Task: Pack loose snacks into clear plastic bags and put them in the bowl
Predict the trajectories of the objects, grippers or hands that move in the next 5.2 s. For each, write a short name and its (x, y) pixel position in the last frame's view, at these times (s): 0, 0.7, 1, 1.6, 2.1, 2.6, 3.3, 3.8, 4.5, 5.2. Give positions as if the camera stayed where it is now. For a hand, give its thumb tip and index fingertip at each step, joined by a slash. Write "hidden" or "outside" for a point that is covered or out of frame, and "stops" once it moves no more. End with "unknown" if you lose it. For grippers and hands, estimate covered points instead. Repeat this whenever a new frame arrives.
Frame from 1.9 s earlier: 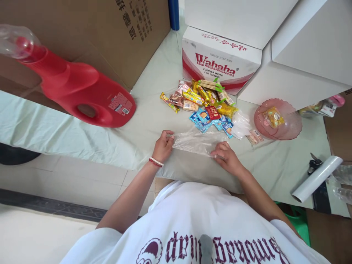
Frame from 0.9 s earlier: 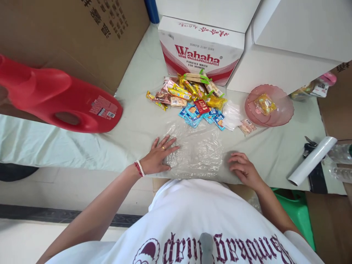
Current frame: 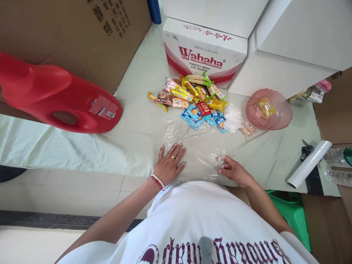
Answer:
clear plastic bag: (197, 153) (189, 155) stops
yellow snack packet: (217, 104) (215, 104) (233, 99) (219, 122) (191, 145) (199, 138) (190, 147) (180, 147) stops
red snack packet: (203, 109) (203, 109) (203, 109) (203, 109) (203, 109) (203, 109) (203, 109) (203, 109) (191, 146) (187, 149)
left hand: (183, 163)/(187, 149) (185, 166)/(187, 151) (186, 166)/(188, 151) (188, 170)/(185, 150) (189, 171)/(181, 145) (189, 172)/(181, 146) (188, 170)/(182, 146) (177, 164)/(174, 148) stops
right hand: (218, 169)/(218, 162) (217, 110)/(214, 101) (243, 104)/(233, 94) (225, 116)/(224, 118) (193, 147)/(191, 135) (199, 143)/(199, 134) (195, 150)/(188, 141) (197, 123)/(200, 117) (194, 140)/(188, 140) (185, 160)/(179, 141)

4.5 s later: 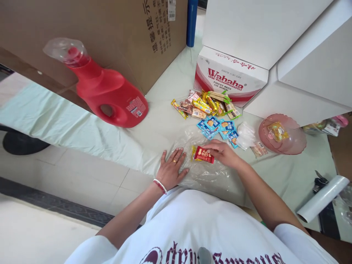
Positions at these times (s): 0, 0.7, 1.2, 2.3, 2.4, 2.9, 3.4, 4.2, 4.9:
clear plastic bag: (202, 161) (202, 161) (202, 161) (204, 159) (204, 159) (203, 152) (201, 148) (200, 143) (200, 144)
left hand: (188, 169)/(187, 153) (187, 168)/(188, 153) (186, 167)/(185, 152) (175, 180)/(180, 170) (178, 179)/(181, 170) (179, 153)/(178, 158) (180, 149)/(180, 154) (198, 162)/(208, 155) (200, 160)/(206, 156)
right hand: (208, 150)/(202, 148) (196, 166)/(195, 147) (199, 159)/(195, 151) (219, 189)/(217, 192) (220, 185)/(218, 187) (220, 153)/(221, 154) (223, 143)/(220, 141) (203, 157)/(199, 143) (208, 133)/(207, 133)

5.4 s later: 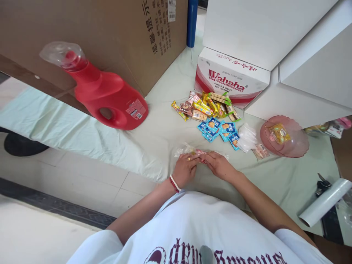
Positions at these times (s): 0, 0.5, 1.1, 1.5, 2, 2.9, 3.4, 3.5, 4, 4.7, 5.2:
clear plastic bag: (199, 153) (200, 157) (207, 155) (214, 155) (205, 153) (216, 159) (319, 133) (306, 133) (280, 132) (285, 135) (285, 135)
yellow snack packet: hidden hidden hidden hidden hidden (207, 152) (316, 133) (304, 133) (279, 132) (288, 137) (288, 137)
left hand: (195, 164)/(205, 160) (179, 140)/(170, 132) (200, 155)/(203, 154) (204, 161)/(206, 152) (201, 159)/(202, 155) (215, 165)/(216, 153) (181, 162)/(175, 152) (174, 163)/(167, 154) (176, 166)/(173, 159) (174, 165)/(174, 162) (176, 164)/(178, 163)
right hand: (205, 162)/(196, 155) (205, 163)/(193, 161) (206, 166)/(196, 167) (216, 155)/(217, 148) (204, 150)/(200, 151) (219, 158)/(210, 153) (285, 142)/(290, 136) (288, 136)/(292, 132) (279, 138)/(277, 137) (257, 128)/(255, 129) (260, 128)/(255, 127)

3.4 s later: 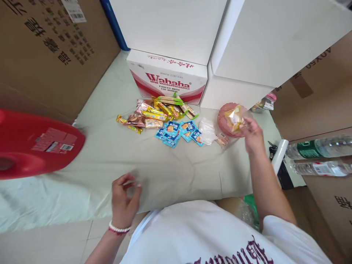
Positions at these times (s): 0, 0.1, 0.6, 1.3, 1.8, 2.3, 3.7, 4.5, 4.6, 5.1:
clear plastic bag: (235, 119) (235, 118) (227, 120) (225, 124) stops
yellow snack packet: (235, 119) (235, 118) (225, 121) (223, 125) stops
clear plastic bag: hidden hidden hidden hidden (204, 126) (188, 158) (164, 172) (177, 172) (177, 171) (174, 162)
left hand: (142, 184)/(132, 175) (135, 188)/(124, 181) (140, 189)/(133, 184) (137, 189)/(136, 186) (137, 188)/(139, 186) (187, 158)/(186, 160) (155, 176)/(155, 177) (173, 166)/(173, 172) (176, 167)/(174, 172) (155, 176)/(156, 178)
right hand: (234, 127)/(237, 120) (237, 120)/(239, 116) (234, 122)/(232, 122) (213, 120)/(213, 121) (211, 121)/(209, 120) (193, 160)/(190, 158) (202, 133)/(202, 128) (182, 176)/(182, 178) (183, 175)/(183, 177) (194, 158)/(195, 158)

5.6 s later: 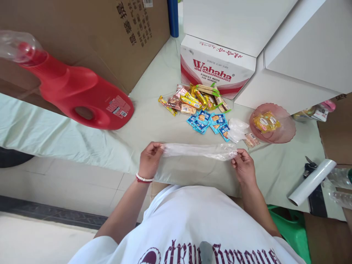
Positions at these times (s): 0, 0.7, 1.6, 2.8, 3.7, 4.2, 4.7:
clear plastic bag: (199, 151) (200, 160) (199, 151) (189, 152) (195, 151) (196, 155) (196, 155)
left hand: (164, 146)/(164, 147) (165, 176)/(165, 180) (199, 154)/(195, 159) (177, 147)/(183, 146) (183, 149)/(185, 139) (185, 157)/(184, 143) (184, 156)/(183, 143)
right hand: (233, 153)/(235, 153) (234, 151)/(236, 153) (212, 155)/(211, 154) (191, 152)/(192, 150) (212, 155)/(213, 156) (211, 151)/(212, 139) (201, 164)/(199, 153)

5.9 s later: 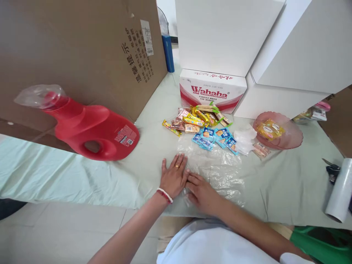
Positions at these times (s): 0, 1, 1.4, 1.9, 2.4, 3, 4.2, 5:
clear plastic bag: (213, 172) (213, 172) (213, 172) (213, 172) (213, 172) (207, 174) (203, 159) (202, 160)
bunch of yellow snack bars: (197, 119) (195, 117) (200, 163) (200, 168) (204, 170) (208, 169) stops
left hand: (188, 169)/(189, 157) (194, 178)/(188, 159) (194, 180)/(187, 161) unknown
right hand: (187, 191)/(181, 183) (198, 128)/(202, 123) (205, 171)/(204, 161) (204, 176)/(200, 163) (212, 182)/(207, 167) (233, 190)/(230, 192) (202, 141)/(200, 142) (205, 158)/(204, 160)

